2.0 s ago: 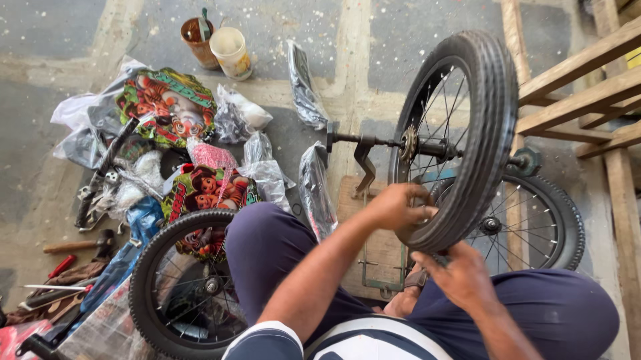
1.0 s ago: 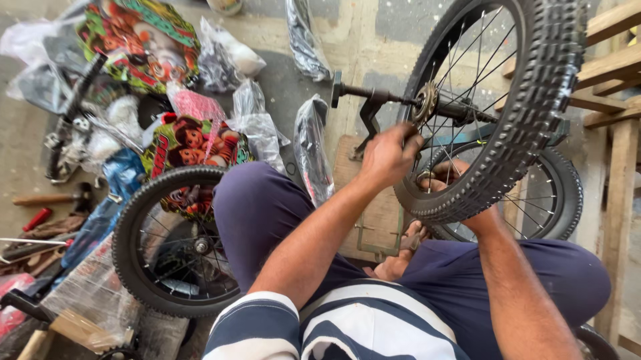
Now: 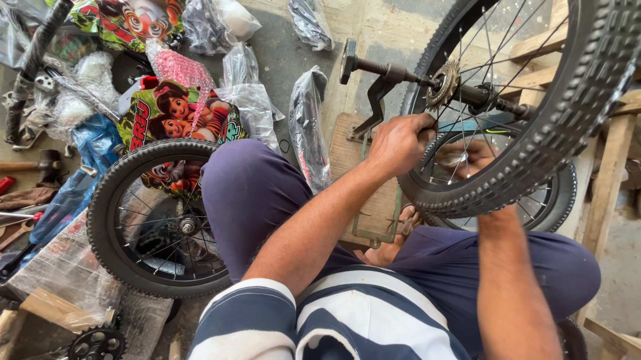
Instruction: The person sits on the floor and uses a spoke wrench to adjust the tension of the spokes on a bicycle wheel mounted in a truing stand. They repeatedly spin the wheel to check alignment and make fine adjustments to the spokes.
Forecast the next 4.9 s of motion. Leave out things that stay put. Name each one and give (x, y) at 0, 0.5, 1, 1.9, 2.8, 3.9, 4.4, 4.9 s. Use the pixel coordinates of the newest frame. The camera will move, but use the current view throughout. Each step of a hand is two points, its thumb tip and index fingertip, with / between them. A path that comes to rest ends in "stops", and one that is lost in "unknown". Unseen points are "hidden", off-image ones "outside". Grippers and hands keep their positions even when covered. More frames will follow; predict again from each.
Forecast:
black bicycle wheel with sprocket: (511, 95) (515, 97) (503, 85) (493, 92) (499, 91) (499, 88) (496, 83) (485, 79)
small round metal spoke wrench: (456, 160) (433, 158) (427, 161) (424, 156) (426, 171) (430, 166) hidden hidden
left hand: (432, 132)/(433, 127) (431, 131)/(433, 124) (433, 131)/(432, 125) (430, 135)/(429, 128) (429, 140)/(438, 129) (439, 150)/(443, 142) (441, 162)/(446, 155) (433, 166)/(423, 149)
right hand: (451, 161)/(456, 145) (433, 159)/(436, 148) (431, 164)/(429, 153) (430, 153)/(426, 141) (433, 173)/(433, 157) (426, 171)/(430, 165) (452, 194)/(441, 181) (458, 190)/(454, 188)

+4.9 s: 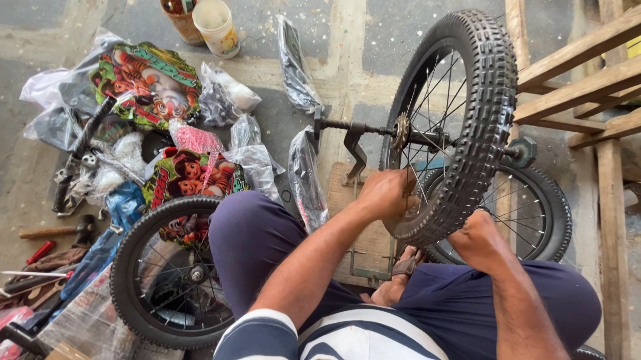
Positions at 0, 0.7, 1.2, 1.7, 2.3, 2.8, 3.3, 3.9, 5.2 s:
black bicycle wheel with sprocket: (449, 128) (450, 133) (449, 135) (458, 137) (469, 135) (465, 127) (457, 137) (459, 138) (454, 132)
small round metal spoke wrench: hidden hidden (419, 207) (408, 203) (425, 204) hidden hidden hidden (475, 229)
left hand: (418, 206)/(409, 191) (425, 210)/(418, 194) (423, 218)/(431, 204) (404, 167)/(388, 147) (414, 177)/(409, 162) (415, 177)/(407, 162) (416, 179)/(410, 170) (414, 180)/(406, 162) (387, 163)/(371, 162)
right hand: (444, 225)/(440, 224) (407, 252)/(415, 238) (443, 234)/(438, 220) (407, 210)/(405, 194) (432, 200)/(423, 190) (406, 193)/(411, 187) (406, 192)/(412, 181) (413, 184)/(412, 179) (436, 229)/(456, 201)

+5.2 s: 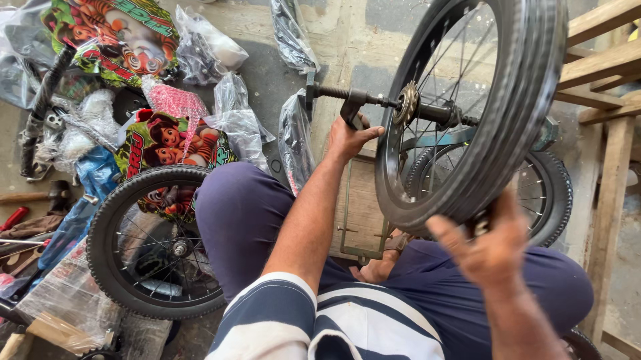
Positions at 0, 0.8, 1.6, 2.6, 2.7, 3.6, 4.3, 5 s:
small round metal spoke wrench: (479, 224) (513, 196) hidden hidden hidden hidden hidden (498, 220)
right hand: (436, 223)/(460, 190) (490, 177)/(491, 170) (404, 227)/(406, 212) (393, 224)/(395, 216) (391, 224)/(394, 216) (389, 223)/(393, 218) (389, 225)/(392, 220) (457, 227)/(496, 170)

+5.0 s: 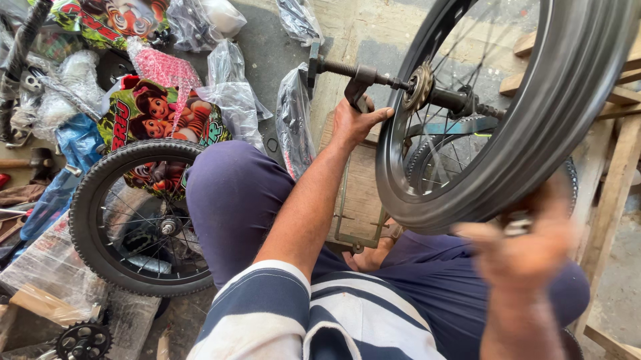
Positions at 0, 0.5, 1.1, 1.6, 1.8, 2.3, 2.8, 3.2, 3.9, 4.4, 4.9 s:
black bicycle wheel with sprocket: (498, 102) (493, 104) (493, 104) (493, 104) (493, 104) (491, 105) (491, 103) (490, 103) (485, 82) (481, 96) (475, 97)
small round metal spoke wrench: (517, 226) hidden hidden hidden hidden hidden hidden (495, 232) (439, 175) (419, 155) (418, 157)
left hand: (392, 113)/(370, 114) (390, 113)/(368, 115) (391, 113)/(370, 116) (390, 113)/(370, 116) (390, 113)/(369, 116) (390, 114)/(369, 118) (390, 112)/(369, 114) (391, 110)/(368, 113) (407, 145)/(389, 132) (408, 160)/(413, 137) (406, 158)/(411, 139)
right hand: (472, 231)/(518, 170) (386, 212)/(392, 204) (378, 216)/(393, 199) (379, 214)/(393, 194) (382, 219)/(404, 186) (388, 226)/(408, 191) (389, 225)/(400, 206) (446, 223)/(475, 191) (424, 138)/(427, 129) (424, 163)/(415, 147) (415, 159)/(424, 150)

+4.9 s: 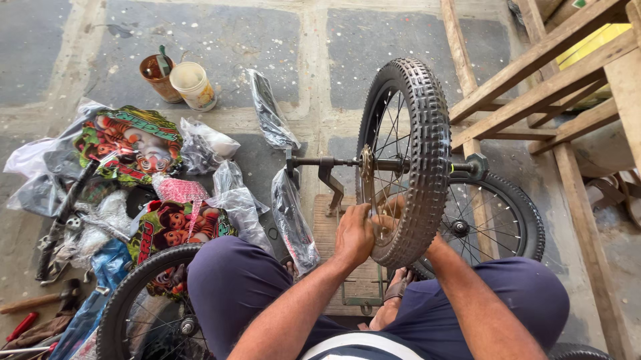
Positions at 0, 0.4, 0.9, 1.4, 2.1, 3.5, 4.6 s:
black bicycle wheel with sprocket: (404, 163) (406, 161) (415, 153) (424, 152) (424, 153) (410, 149) (416, 153)
small round metal spoke wrench: (379, 217) (376, 213) (373, 215) (381, 218) (383, 220) (393, 224) hidden
left hand: (368, 220)/(368, 204) (365, 218)/(366, 203) (361, 215)/(356, 203) (362, 215)/(357, 202) (375, 192)/(378, 185) (382, 226)/(379, 213) (373, 196)/(367, 188)
right hand: (375, 220)/(383, 211) (380, 224)/(380, 209) (380, 214)/(376, 200) (379, 213)/(387, 203) (388, 213)/(392, 202) (392, 223)/(393, 211) (392, 262)/(401, 244)

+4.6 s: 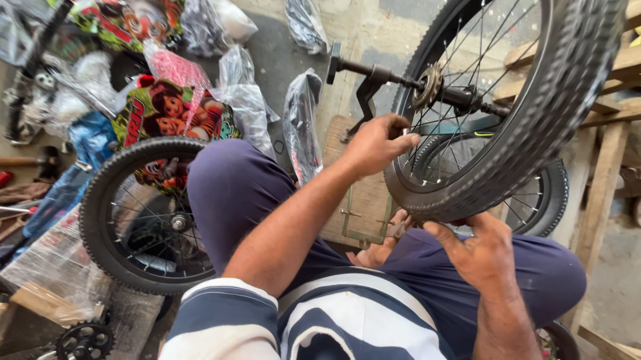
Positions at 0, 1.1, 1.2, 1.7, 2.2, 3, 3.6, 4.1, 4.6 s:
black bicycle wheel with sprocket: (498, 100) (491, 98) (491, 98) (493, 87) (480, 94) (481, 93) (493, 95) (487, 100) (486, 104)
left hand: (418, 142)/(410, 130) (424, 165)/(417, 150) (427, 164)/(414, 154) (424, 163)/(420, 153) (416, 165)/(414, 154) (400, 147)/(398, 137) (394, 127)/(365, 106) (389, 117)/(375, 113) (390, 116)/(377, 117)
right hand: (427, 225)/(442, 206) (442, 218)/(462, 197) (443, 216)/(465, 195) (444, 173)/(440, 155) (416, 166)/(418, 152) (415, 168)/(416, 156) (515, 156)/(493, 147) (516, 192)/(489, 192) (524, 200)/(503, 192)

